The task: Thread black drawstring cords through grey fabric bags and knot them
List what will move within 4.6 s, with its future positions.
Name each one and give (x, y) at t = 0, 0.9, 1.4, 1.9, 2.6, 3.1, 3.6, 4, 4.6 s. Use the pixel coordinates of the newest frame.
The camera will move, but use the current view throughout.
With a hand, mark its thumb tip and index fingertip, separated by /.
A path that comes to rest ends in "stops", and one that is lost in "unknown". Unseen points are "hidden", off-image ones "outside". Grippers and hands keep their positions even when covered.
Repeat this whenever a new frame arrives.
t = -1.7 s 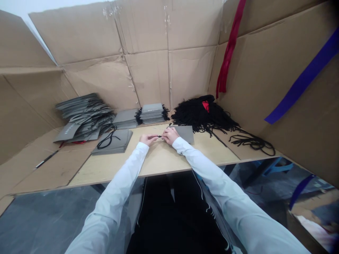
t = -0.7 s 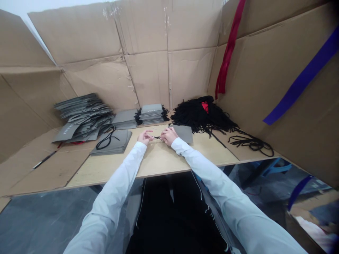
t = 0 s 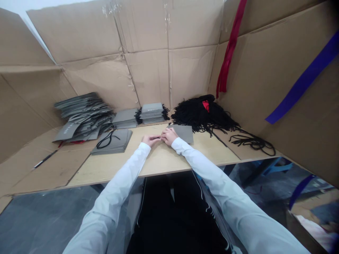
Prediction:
left hand: (161, 140)/(160, 137) (160, 138)/(159, 136) (160, 139)/(159, 137) (160, 138)/(158, 136) (159, 138)/(157, 134) (154, 134)/(155, 134) (160, 136)/(159, 133) stops

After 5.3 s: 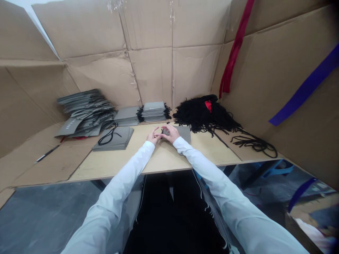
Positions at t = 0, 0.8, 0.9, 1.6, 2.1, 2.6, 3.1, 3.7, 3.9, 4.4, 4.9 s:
grey fabric bag with black drawstrings: (178, 135) (174, 133) (174, 133) (169, 132) (168, 132) (169, 133) stops
left hand: (163, 136)/(159, 128) (160, 133)/(161, 131) (159, 133)/(160, 130) (156, 130)/(157, 129) (155, 131)/(157, 129) (156, 131)/(157, 129) (156, 131)/(158, 129) (161, 135)/(158, 127) (162, 137)/(158, 129) (163, 139)/(161, 134) unknown
right hand: (161, 135)/(161, 129) (163, 134)/(163, 131) (163, 135)/(162, 130) (167, 135)/(161, 128) (169, 135)/(160, 129) (169, 135)/(160, 128) (169, 135)/(160, 129) (160, 137)/(158, 130) (161, 137)/(161, 135) (162, 139)/(162, 138) (162, 141)/(166, 138)

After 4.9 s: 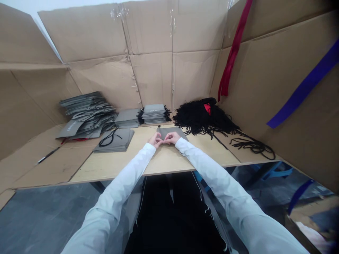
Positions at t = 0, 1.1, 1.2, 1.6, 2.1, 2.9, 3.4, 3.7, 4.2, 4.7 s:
grey fabric bag with black drawstrings: (172, 135) (168, 133) (168, 134) (165, 129) (129, 128) (156, 134) stops
long metal threading needle: hidden hidden hidden hidden (165, 136) (186, 132) (184, 132) (184, 124) (183, 106) (178, 112)
right hand: (162, 143)/(166, 140) (167, 143)/(167, 139) (167, 143)/(166, 140) (168, 134)/(168, 133) (169, 133)/(169, 130) (190, 129)/(189, 129) (185, 133)/(186, 132) unknown

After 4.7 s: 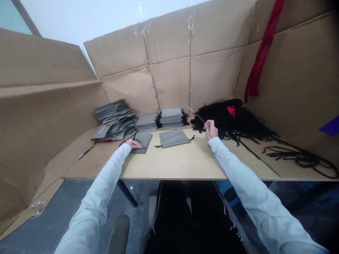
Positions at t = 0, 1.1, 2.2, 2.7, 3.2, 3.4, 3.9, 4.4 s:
grey fabric bag: (139, 140) hidden (175, 135) (176, 135) (175, 135) (175, 134) (171, 137) (175, 137)
loose black drawstring cord: (129, 138) hidden (167, 137) (135, 144) (137, 144) (138, 144) (141, 148) (141, 148)
long metal threading needle: (197, 116) (195, 120) (168, 127) (183, 120) (182, 120) (184, 117) (188, 118) (190, 119)
right hand: (206, 124)/(205, 124) (204, 129)/(202, 129) (177, 135)/(179, 135) (186, 131)/(190, 134) (186, 131)/(188, 134) (187, 130)/(191, 134) (189, 131)/(192, 133) (193, 127)/(190, 129)

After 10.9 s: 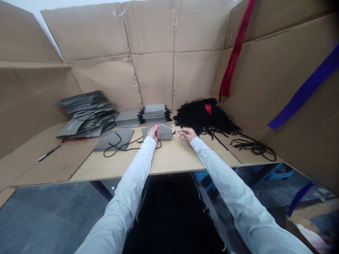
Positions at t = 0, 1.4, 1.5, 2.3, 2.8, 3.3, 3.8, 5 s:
long metal threading needle: (169, 128) (169, 130) (169, 130) (169, 131) (170, 130) (170, 129) (172, 131) (196, 139)
left hand: (158, 125)/(158, 125) (159, 126)/(158, 125) (159, 127)/(158, 125) (158, 127)/(158, 124) (161, 130)/(158, 124) (161, 127)/(158, 127) (164, 127)/(162, 131) (169, 139)/(169, 135)

